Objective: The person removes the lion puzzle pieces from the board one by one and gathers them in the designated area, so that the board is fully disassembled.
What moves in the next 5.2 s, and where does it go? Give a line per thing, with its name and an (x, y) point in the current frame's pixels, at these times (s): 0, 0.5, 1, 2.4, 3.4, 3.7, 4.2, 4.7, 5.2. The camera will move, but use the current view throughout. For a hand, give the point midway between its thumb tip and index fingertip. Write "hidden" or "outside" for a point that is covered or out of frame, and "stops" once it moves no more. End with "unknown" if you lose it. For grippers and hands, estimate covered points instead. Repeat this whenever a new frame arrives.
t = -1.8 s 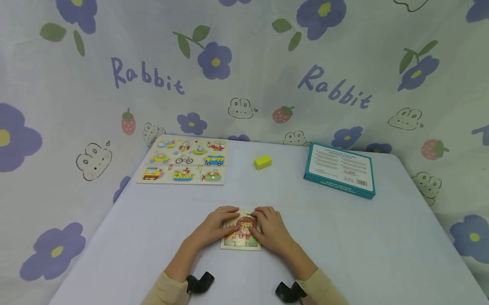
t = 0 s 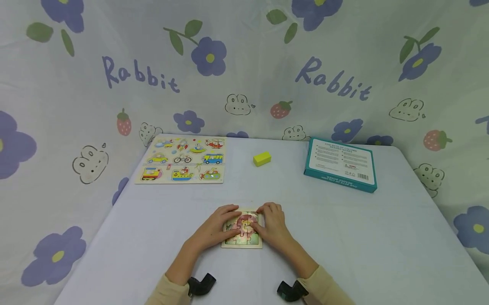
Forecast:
dark brown corner puzzle piece: (253, 216) (253, 215) (254, 213) (295, 204) (295, 208) stops
right hand: (250, 221) (249, 220) (251, 217) (294, 204) (295, 206) (289, 207) (260, 218) (246, 223) (244, 224)

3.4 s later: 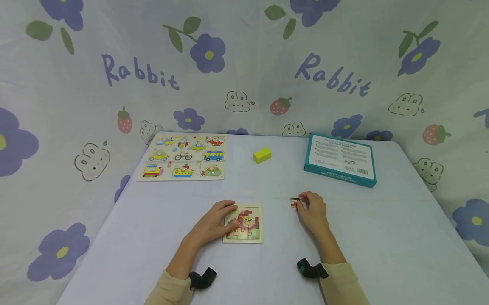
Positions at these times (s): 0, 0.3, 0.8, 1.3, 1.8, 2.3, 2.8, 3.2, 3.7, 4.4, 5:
red lion mane puzzle piece: (244, 212) (244, 212) (244, 212) (244, 212) (244, 213) (244, 212) (244, 213) (243, 214) (250, 208) (274, 199) (281, 199)
right hand: (295, 202) (289, 203) (260, 214) (247, 219) (245, 219) (245, 219) (245, 218) (244, 218) (252, 211) (277, 202) (284, 202)

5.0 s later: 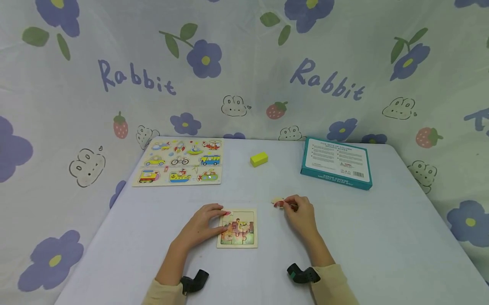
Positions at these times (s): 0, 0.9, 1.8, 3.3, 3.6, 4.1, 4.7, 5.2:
right hand: (281, 205) (280, 207) (277, 205) (264, 211) (249, 219) (237, 227) (230, 228) (226, 225)

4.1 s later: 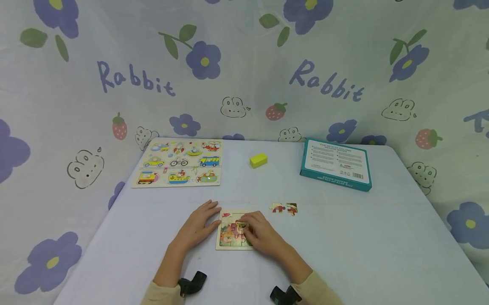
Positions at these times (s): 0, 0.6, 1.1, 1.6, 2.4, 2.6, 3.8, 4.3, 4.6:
pale corner puzzle piece with red patch: (226, 217) (226, 217) (226, 217) (226, 217) (227, 217) (227, 217) (240, 206) (255, 205) (261, 204)
right hand: (236, 229) (229, 229) (225, 227) (225, 226) (225, 224) (225, 224) (237, 214) (254, 211) (260, 210)

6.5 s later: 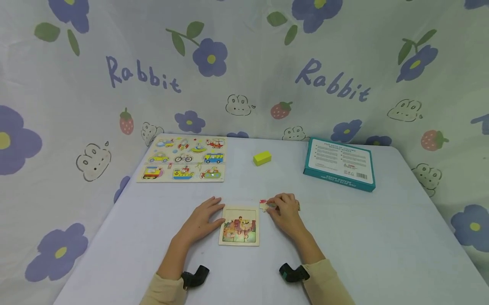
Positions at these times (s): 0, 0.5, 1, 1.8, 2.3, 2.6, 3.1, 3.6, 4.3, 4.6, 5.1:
yellow and red lion face puzzle piece: (248, 225) (248, 225) (248, 225) (248, 227) (247, 226) (248, 226) (248, 225) (249, 226) (253, 225) (259, 221) (271, 218)
left hand: (219, 215) (219, 216) (219, 216) (222, 218) (226, 220) stops
right hand: (263, 209) (255, 216) (241, 232) (244, 233) (243, 233) (243, 233) (245, 230) (247, 229) (249, 227) (257, 222) (270, 219)

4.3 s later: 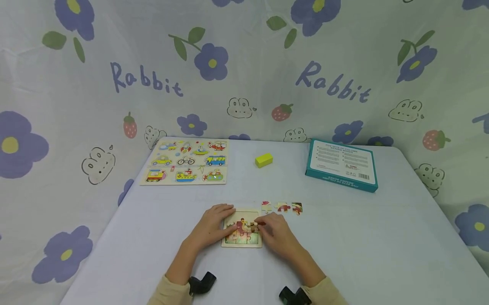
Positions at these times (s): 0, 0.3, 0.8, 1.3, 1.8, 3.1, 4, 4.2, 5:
yellow and red lion face puzzle piece: (255, 226) (261, 222) (273, 219) (289, 218) (298, 223) stops
right hand: (252, 228) (259, 223) (272, 220) (289, 219) (297, 222) (297, 228) (292, 225) (287, 225) (249, 242)

